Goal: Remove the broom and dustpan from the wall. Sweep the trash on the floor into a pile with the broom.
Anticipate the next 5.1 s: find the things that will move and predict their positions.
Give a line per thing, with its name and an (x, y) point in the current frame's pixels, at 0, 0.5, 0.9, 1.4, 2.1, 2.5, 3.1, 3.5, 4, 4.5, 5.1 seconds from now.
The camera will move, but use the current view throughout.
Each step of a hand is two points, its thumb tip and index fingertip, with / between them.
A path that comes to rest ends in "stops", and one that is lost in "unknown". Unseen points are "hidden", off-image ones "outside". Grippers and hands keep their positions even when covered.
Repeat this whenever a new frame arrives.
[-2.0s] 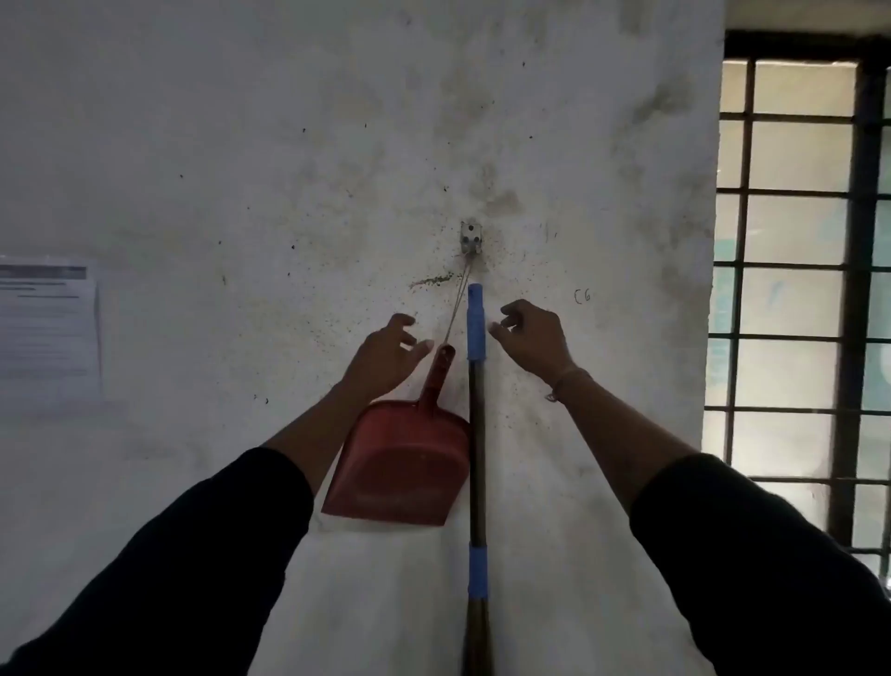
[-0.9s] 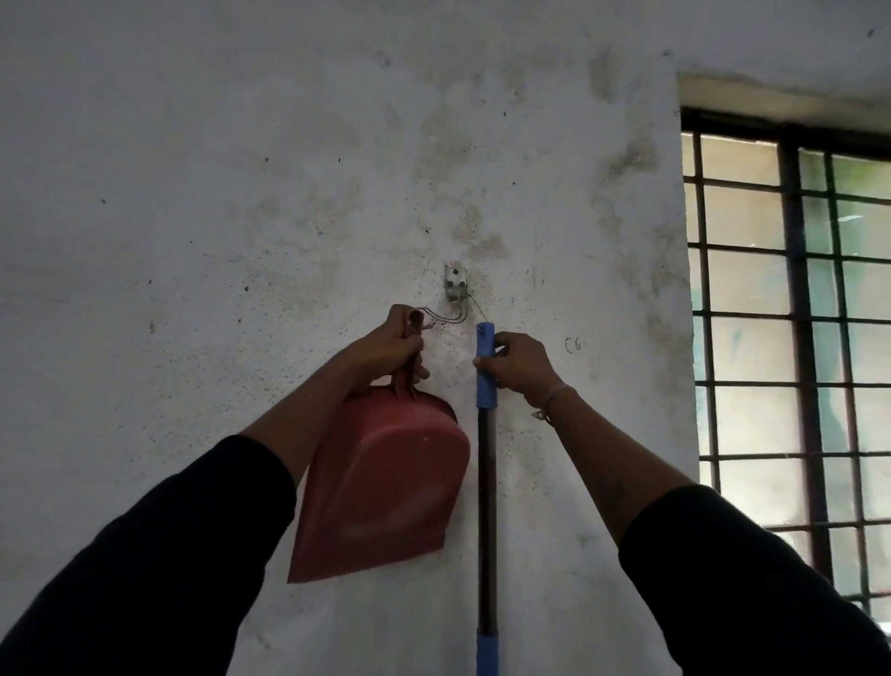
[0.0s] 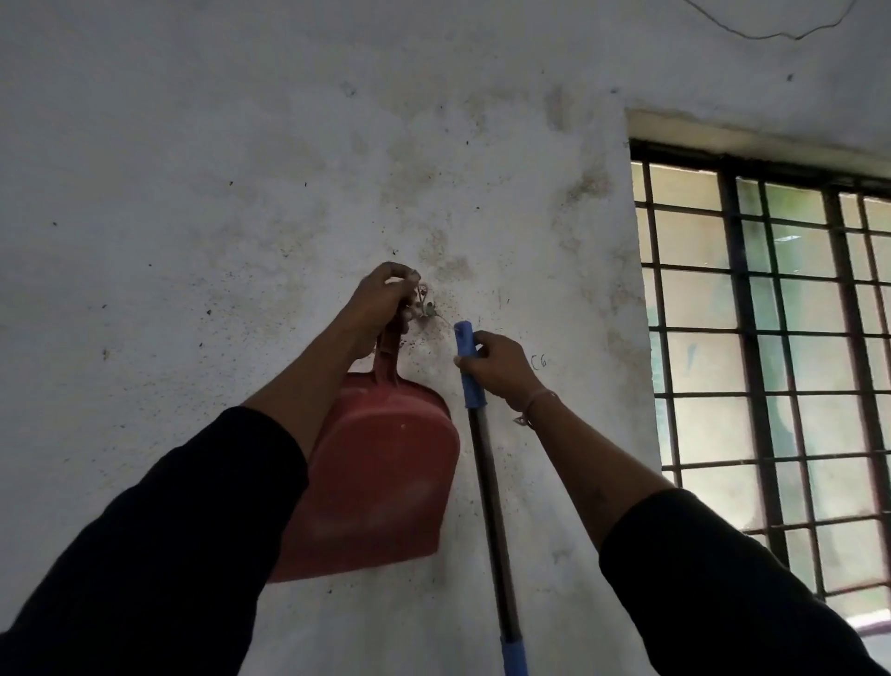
red plastic dustpan: (373, 471) (342, 480) (322, 518) outside outside hidden hidden hidden hidden hidden hidden
grass broom with blue handle: (503, 571) (470, 518) (498, 585) outside outside outside hidden hidden hidden hidden hidden
left hand: (416, 285)/(422, 285) (397, 296)/(405, 281) (389, 337)/(385, 328) (365, 598)/(369, 585) outside unknown
right hand: (458, 358)/(464, 351) (458, 277)/(460, 276) (461, 324)/(464, 331) (464, 481)/(475, 458) outside outside unknown

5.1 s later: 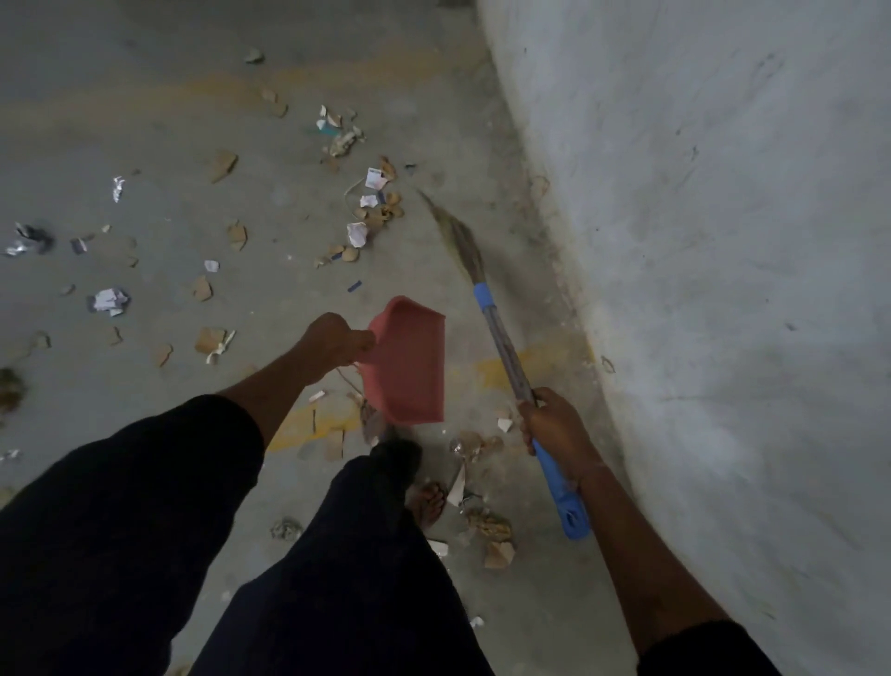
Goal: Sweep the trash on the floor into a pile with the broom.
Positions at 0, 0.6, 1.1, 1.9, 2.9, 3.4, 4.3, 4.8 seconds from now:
red plastic dustpan: (405, 361) (381, 282) (369, 254) (374, 246) (387, 247) (390, 238) (373, 196) (334, 179)
grass broom with blue handle: (498, 334) (441, 236) (421, 211) (467, 230) (458, 174) (458, 181) (456, 125) (393, 121)
left hand: (368, 345)/(354, 360) (353, 288)/(358, 302) (350, 258)/(354, 279) (363, 256)/(369, 272) (378, 256)/(384, 269) (389, 251)/(392, 264) (376, 208)/(378, 223) (334, 191)/(338, 203)
right hand: (521, 403)/(521, 412) (462, 282)/(462, 289) (476, 266)/(467, 253) (487, 259)/(488, 267) (499, 214)/(491, 194) (480, 204)/(473, 209) (495, 155)/(488, 144) (417, 148)/(412, 150)

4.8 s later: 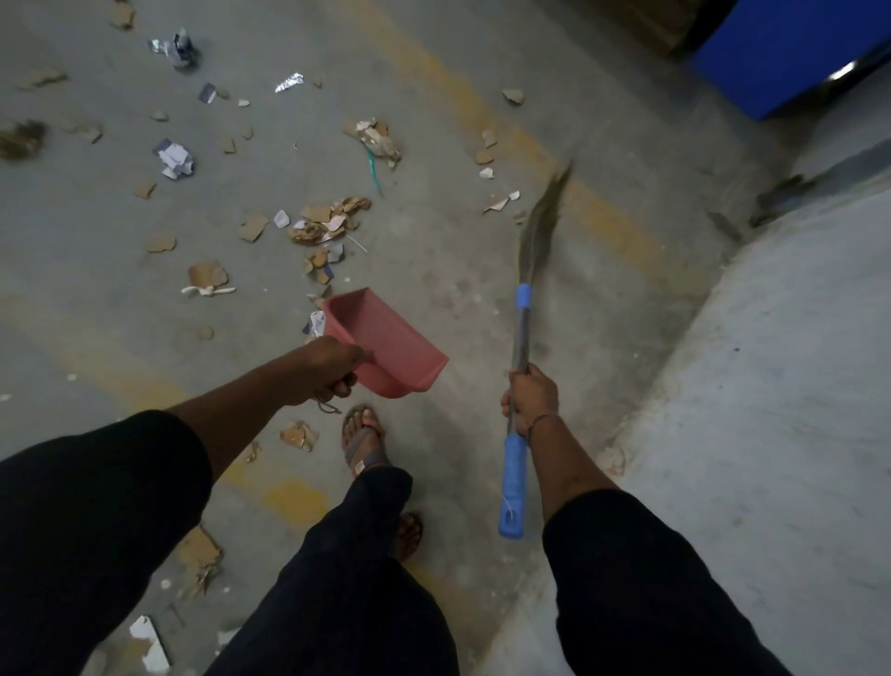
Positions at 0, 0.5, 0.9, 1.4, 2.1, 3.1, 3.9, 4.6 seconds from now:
red plastic dustpan: (384, 343) (372, 301) (394, 279) (416, 265) (465, 212) (432, 182) (326, 132) (386, 111)
grass broom with blue handle: (522, 328) (474, 286) (554, 246) (504, 226) (599, 155) (541, 106) (392, 42) (381, 17)
crumpled beige paper scrap: (376, 141) (329, 101) (337, 76) (337, 76) (337, 76) (337, 76) (337, 76) outside
left hand: (369, 356)/(359, 372) (361, 316)/(353, 330) (382, 294)/(377, 310) (407, 278)/(402, 292) (457, 224)/(454, 246) (428, 199)/(428, 218) (323, 145)/(335, 167) (393, 126)/(410, 139)
right hand: (513, 376)/(509, 370) (511, 358)/(514, 333) (563, 310)/(570, 291) (546, 276)/(537, 258) (609, 200)/(604, 197) (587, 155)/(577, 141) (462, 70)/(446, 60) (439, 35)/(427, 44)

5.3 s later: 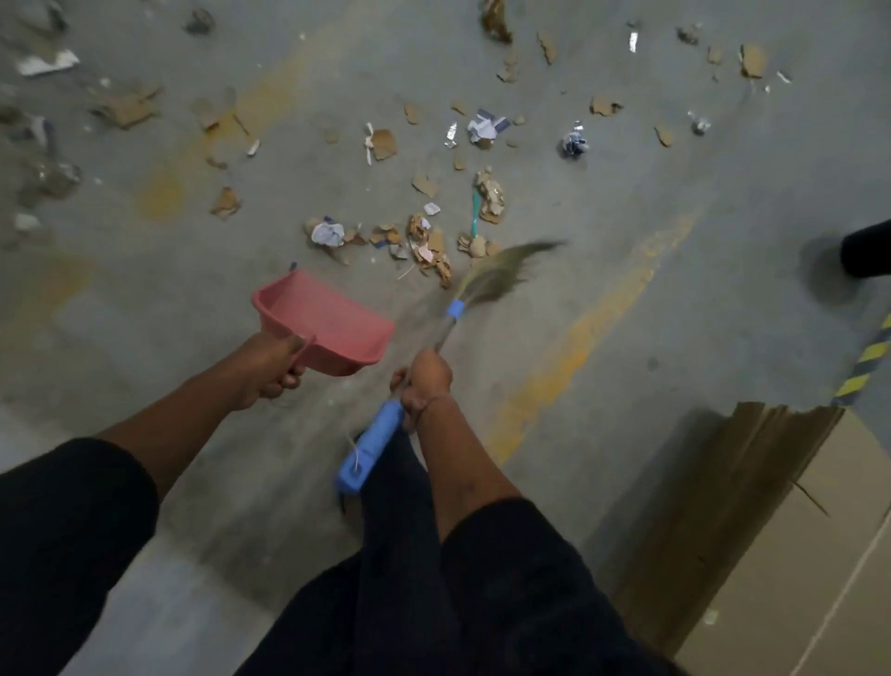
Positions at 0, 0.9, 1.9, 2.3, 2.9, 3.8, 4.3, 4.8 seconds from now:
red plastic dustpan: (323, 322) (324, 381) (391, 352) (409, 341) (421, 335) (434, 336) (382, 327) (280, 310)
grass broom with blue handle: (445, 330) (430, 296) (496, 245) (501, 317) (555, 221) (596, 240) (519, 261) (376, 251)
crumpled white paper ball: (329, 234) (329, 234) (457, 139) (471, 137) (498, 110) (500, 120) (437, 108) (437, 108)
left hand: (306, 337)/(302, 359) (322, 396)/(320, 413) (387, 368)/(390, 382) (403, 358)/(406, 373) (415, 350)/(416, 365) (429, 348)/(429, 367) (377, 341)/(379, 360) (269, 325)/(277, 342)
right hand: (417, 364)/(409, 361) (451, 374)/(463, 375) (527, 285)/(533, 291) (557, 341)/(545, 320) (588, 255)/(586, 248) (632, 275)/(628, 270) (561, 309)/(556, 292) (417, 289)/(417, 274)

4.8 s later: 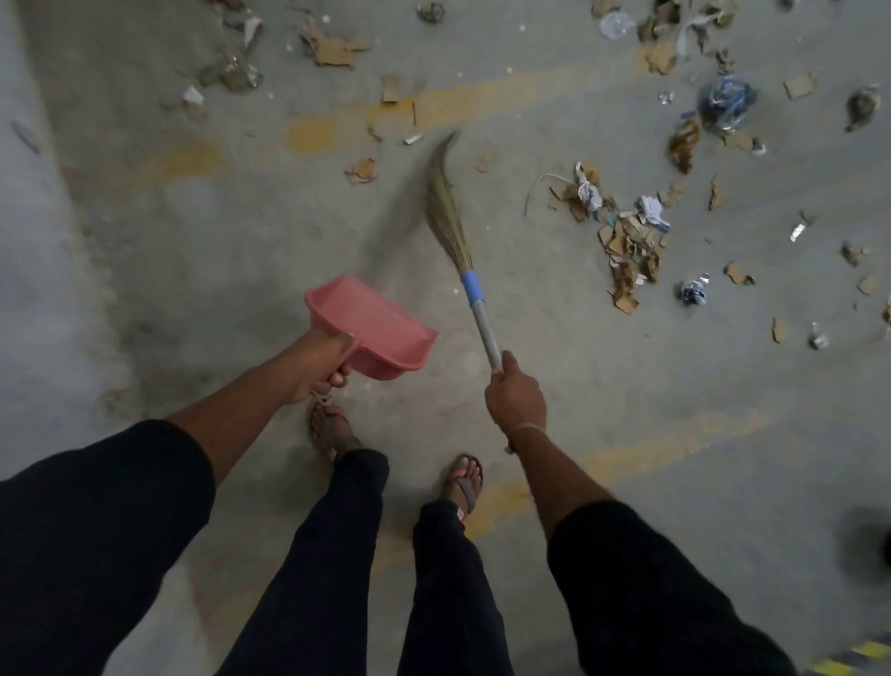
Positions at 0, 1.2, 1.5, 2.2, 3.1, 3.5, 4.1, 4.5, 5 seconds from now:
red plastic dustpan: (370, 328) (275, 229) (304, 198) (289, 125) (118, 39) (91, 37) (121, 35) (115, 27) (139, 25)
grass broom with blue handle: (480, 315) (412, 220) (487, 194) (462, 167) (193, 30) (189, 46) (314, 34) (226, 38) (363, 85)
twisted brown paper scrap: hidden outside outside outside outside outside outside (468, 0) (468, 0)
left hand: (354, 335)/(352, 354) (250, 239)/(247, 261) (283, 205)/(277, 229) (266, 132)/(264, 160) (95, 51)/(94, 68) (64, 50)/(65, 64) (95, 46)/(96, 59) (90, 39)/(91, 52) (115, 35)/(112, 48)
right hand: (498, 372)/(504, 355) (435, 264)/(442, 253) (473, 235)/(474, 245) (467, 203)/(471, 211) (235, 88)/(244, 65) (227, 81)/(234, 73) (292, 81)/(310, 83) (238, 94)/(263, 88) (339, 114)/(353, 135)

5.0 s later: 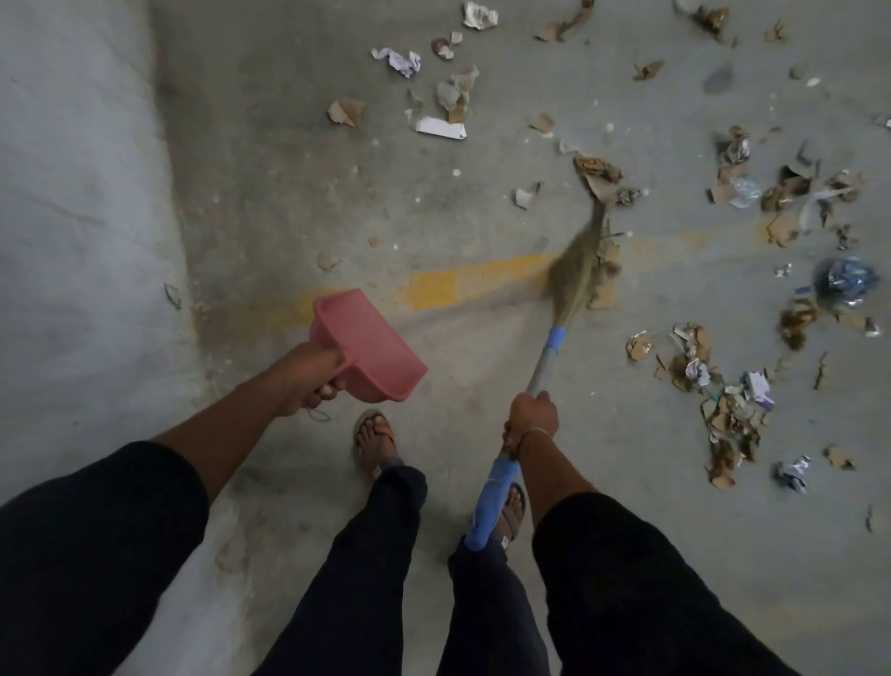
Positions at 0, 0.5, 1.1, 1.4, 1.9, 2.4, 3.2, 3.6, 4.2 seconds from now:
red plastic dustpan: (366, 346) (358, 345) (353, 350) (331, 364) (311, 367) (336, 325) (330, 196) (353, 165) (404, 102)
grass broom with blue handle: (546, 362) (504, 327) (547, 329) (431, 329) (449, 351) (548, 308) (376, 146) (463, 135) (506, 103)
crumpled lilac-white paper: (400, 61) (400, 61) (400, 61) (400, 61) (400, 61) (400, 61) (400, 61) (455, 33) (659, 95)
flat white card strip: (441, 128) (441, 128) (441, 128) (441, 128) (441, 128) (441, 128) (441, 128) (433, 94) (473, 4)
left hand: (343, 356)/(343, 375) (337, 358)/(335, 376) (331, 361)/(331, 378) (312, 372)/(315, 385) (287, 376)/(294, 385) (316, 337)/(319, 348) (318, 207)/(314, 221) (338, 174)/(334, 188) (386, 111)/(385, 117)
right hand: (525, 400)/(525, 400) (487, 390)/(506, 375) (520, 384)/(537, 376) (448, 411)/(464, 378) (473, 414)/(482, 388) (518, 357)/(537, 355) (404, 197)/(408, 175) (457, 180)/(460, 180) (481, 162)/(502, 160)

